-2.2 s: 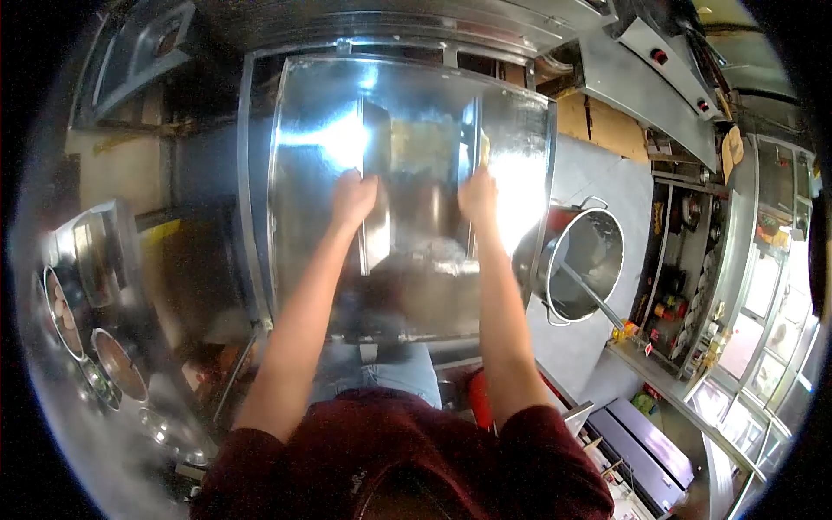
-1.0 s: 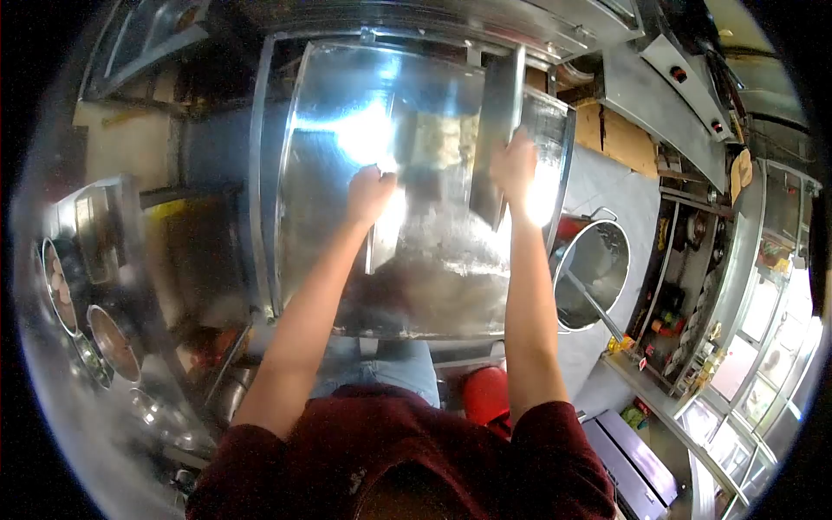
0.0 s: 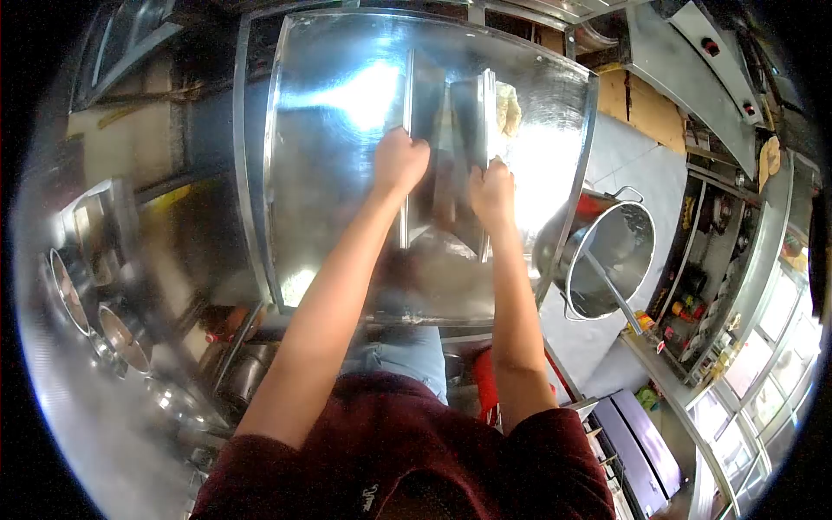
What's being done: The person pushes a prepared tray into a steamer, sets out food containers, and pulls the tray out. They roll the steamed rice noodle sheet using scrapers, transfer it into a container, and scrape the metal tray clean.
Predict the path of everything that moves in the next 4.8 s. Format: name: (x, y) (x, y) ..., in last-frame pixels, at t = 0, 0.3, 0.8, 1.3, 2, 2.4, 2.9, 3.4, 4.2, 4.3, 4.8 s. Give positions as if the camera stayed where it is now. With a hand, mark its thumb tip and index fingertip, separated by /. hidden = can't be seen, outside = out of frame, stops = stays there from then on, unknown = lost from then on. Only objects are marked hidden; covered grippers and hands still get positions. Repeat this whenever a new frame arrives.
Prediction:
rectangular steel scraper: (422, 146) (425, 148) (421, 144) (392, 138) (391, 144) (389, 147) (392, 151) (390, 151) (392, 157) (394, 161) (359, 153)
rectangular steel scraper: (473, 162) (508, 131) (478, 120) (486, 131) (439, 111) (469, 112) (450, 162) (461, 155) (447, 163) (448, 170) (420, 104)
steamed rice noodle sheet: (474, 112) (463, 116) (480, 109) (446, 115) (488, 111) (429, 112) (475, 108) (451, 111) (488, 111) stops
left hand: (417, 142)/(409, 147) (421, 143)/(410, 146) (416, 145)/(408, 145) (390, 137)/(383, 143) (384, 147)/(376, 147) (386, 143)/(379, 146) (383, 149)/(378, 148) (386, 146)/(378, 144) (389, 151)/(384, 150) (389, 157)/(383, 156) (359, 152)/(357, 159)
right hand: (476, 169)/(483, 172) (500, 150)/(515, 141) (479, 121)/(485, 115) (482, 141)/(491, 135) (440, 105)/(450, 109) (459, 124)/(483, 112) (449, 168)/(460, 163) (453, 169)/(475, 150) (447, 159)/(457, 157) (446, 173)/(457, 172) (419, 100)/(433, 92)

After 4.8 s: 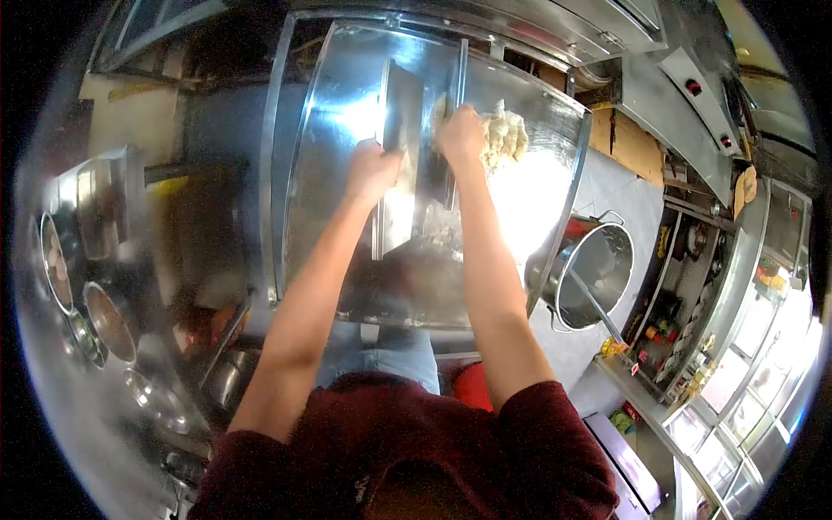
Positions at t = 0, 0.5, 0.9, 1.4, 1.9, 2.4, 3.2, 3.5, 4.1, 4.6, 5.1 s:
rectangular steel scraper: (398, 159) (427, 158) (430, 158) (410, 164) (406, 150) (483, 87) (499, 99) (505, 132) (539, 514) (438, 490) (437, 479)
rectangular steel scraper: (452, 123) (457, 158) (475, 152) (481, 149) (539, 224) (496, 267) (494, 172) (512, 212) (484, 509) (393, 506) (393, 496)
steamed rice noodle sheet: (499, 138) (498, 137) (507, 135) (506, 134) (486, 137) (486, 137) (498, 137) (524, 189) outside outside outside
left hand: (399, 157)/(394, 164) (422, 152)/(415, 153) (425, 158)/(417, 160) (406, 161)/(402, 163) (410, 142)/(399, 145) (507, 81)/(486, 64) (515, 97)/(493, 82) (536, 127)/(510, 112) (558, 516)/(551, 507) (447, 496)/(447, 486) (444, 487)/(451, 472)
right hand: (453, 120)/(463, 115) (464, 145)/(469, 121) (471, 149)/(477, 149) (487, 146)/(494, 145) (544, 224)/(547, 220) (502, 274)/(504, 268) (498, 168)/(497, 167) (522, 221)/(515, 212) (483, 516)/(489, 502) (396, 509)/(397, 504) (394, 501)/(392, 496)

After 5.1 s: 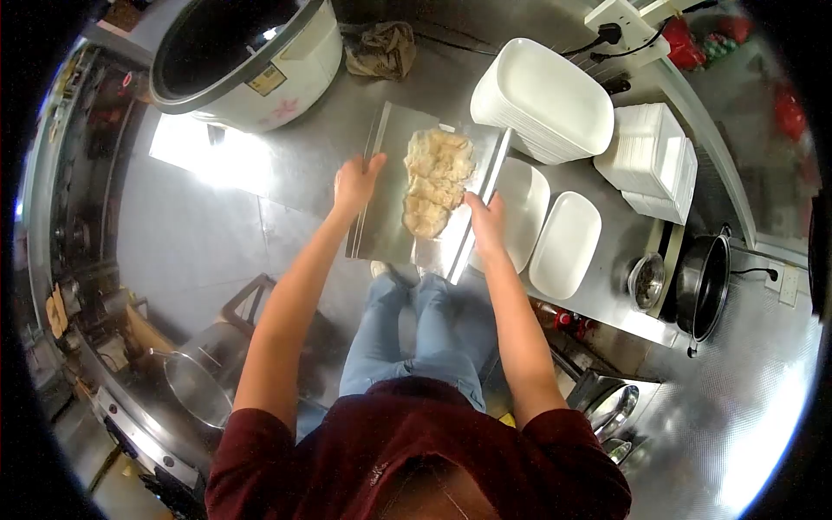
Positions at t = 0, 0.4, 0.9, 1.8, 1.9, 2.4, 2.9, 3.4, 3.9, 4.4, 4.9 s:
rectangular steel scraper: (387, 182) (387, 167) (332, 186) (406, 188) (421, 184) (377, 187) (341, 234) (354, 229) (337, 260) (343, 447) (432, 473)
rectangular steel scraper: (464, 201) (485, 206) (492, 199) (449, 192) (479, 187) (497, 213) (454, 227) (476, 235) (484, 173) (319, 443) (393, 473)
steamed rice noodle sheet: (437, 181) (445, 174) (473, 178) (473, 178) (473, 178) (473, 178) (437, 168) (432, 173) (432, 173) (432, 173) hidden
left hand: (385, 157)/(363, 175) (380, 141)/(362, 155) (310, 163)/(296, 182) (399, 168)/(383, 178) (402, 168)/(387, 175) (362, 175)/(347, 177) (319, 219)/(311, 228) (331, 212)/(318, 217) (303, 262)/(307, 259) (345, 465)/(346, 459) (435, 485)/(442, 477)
right hand: (470, 193)/(471, 188) (495, 197)/(498, 202) (499, 203)/(501, 202) (457, 196)/(465, 200) (474, 182)/(480, 184) (502, 209)/(507, 208) (463, 216)/(466, 214) (481, 228)/(485, 225) (489, 183)/(485, 170) (310, 443)/(303, 435) (384, 476)/(383, 473)

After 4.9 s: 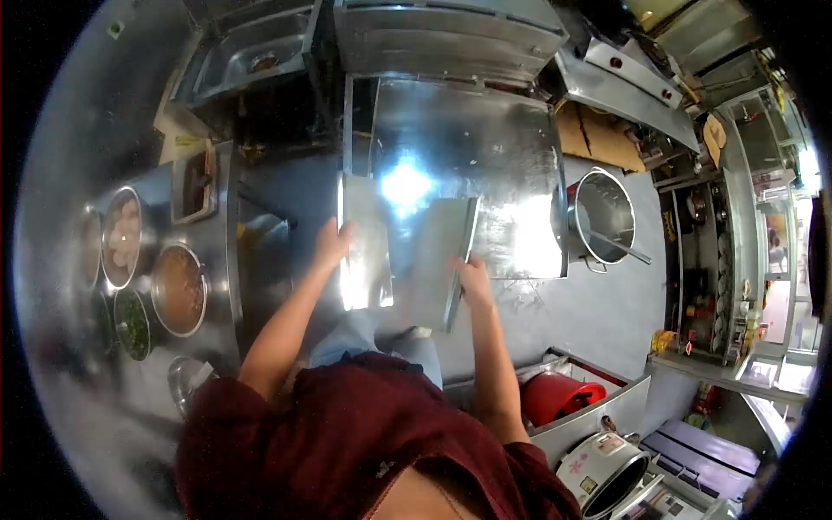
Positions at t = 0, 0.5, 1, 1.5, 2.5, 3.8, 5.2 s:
rectangular steel scraper: (365, 242) (334, 271) (317, 263) (345, 254) (314, 274) (308, 287) (368, 238)
rectangular steel scraper: (439, 263) (489, 219) (477, 190) (541, 153) (433, 144) (413, 262) (568, 194)
left hand: (351, 222)/(340, 226) (313, 261)/(308, 267) (293, 256)/(288, 258) (323, 255)/(316, 257) (309, 286)/(303, 288) (291, 299)/(291, 300) (348, 236)/(333, 242)
right hand: (453, 260)/(451, 256) (493, 221)/(496, 225) (467, 192)/(465, 194) (541, 149)/(541, 150) (434, 139)/(434, 140) (421, 259)/(419, 259) (570, 191)/(572, 194)

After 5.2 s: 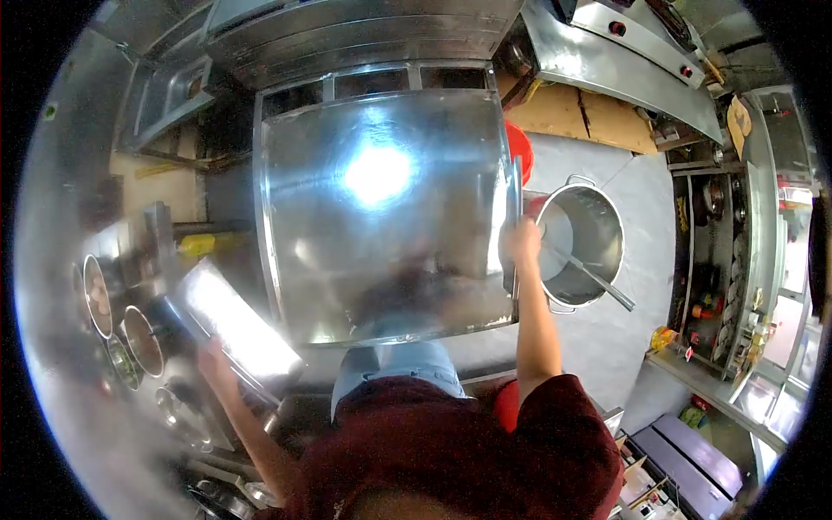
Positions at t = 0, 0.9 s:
rectangular steel scraper: (241, 328) (275, 364)
rectangular steel scraper: (512, 227) (469, 306)
left hand: (214, 339)/(212, 336) (261, 368)/(260, 364)
right hand: (515, 224)/(519, 226) (469, 329)/(481, 320)

